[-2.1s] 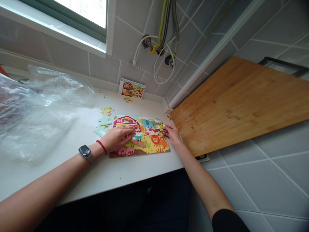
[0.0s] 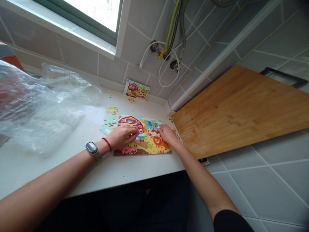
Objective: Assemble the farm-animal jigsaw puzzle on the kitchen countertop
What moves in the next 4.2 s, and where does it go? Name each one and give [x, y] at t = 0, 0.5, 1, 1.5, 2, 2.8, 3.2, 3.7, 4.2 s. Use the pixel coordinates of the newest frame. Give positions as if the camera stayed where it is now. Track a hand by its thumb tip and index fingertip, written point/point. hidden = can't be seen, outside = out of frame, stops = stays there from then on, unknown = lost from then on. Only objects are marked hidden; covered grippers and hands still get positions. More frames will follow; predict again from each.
left hand: [137, 134]/[138, 135] [138, 136]/[138, 139] [144, 147]/[143, 149] [142, 142]/[141, 145] [142, 142]/[141, 144] [141, 141]/[141, 144] [141, 141]/[141, 144] [141, 141]/[141, 144] [141, 139]/[140, 141]
right hand: [159, 129]/[157, 128] [159, 131]/[157, 126] [160, 132]/[158, 126] [161, 131]/[158, 126] [163, 130]/[158, 125] [161, 130]/[158, 126] [161, 131]/[159, 126] [164, 138]/[161, 134] [160, 139]/[160, 131]

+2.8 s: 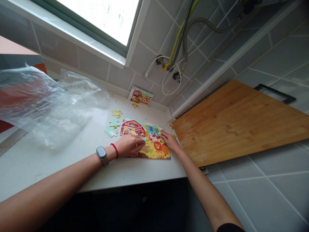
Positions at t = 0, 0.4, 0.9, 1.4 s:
right hand: [162, 136]/[159, 131] [162, 137]/[159, 132] [164, 143]/[161, 139] [160, 144]/[160, 137]

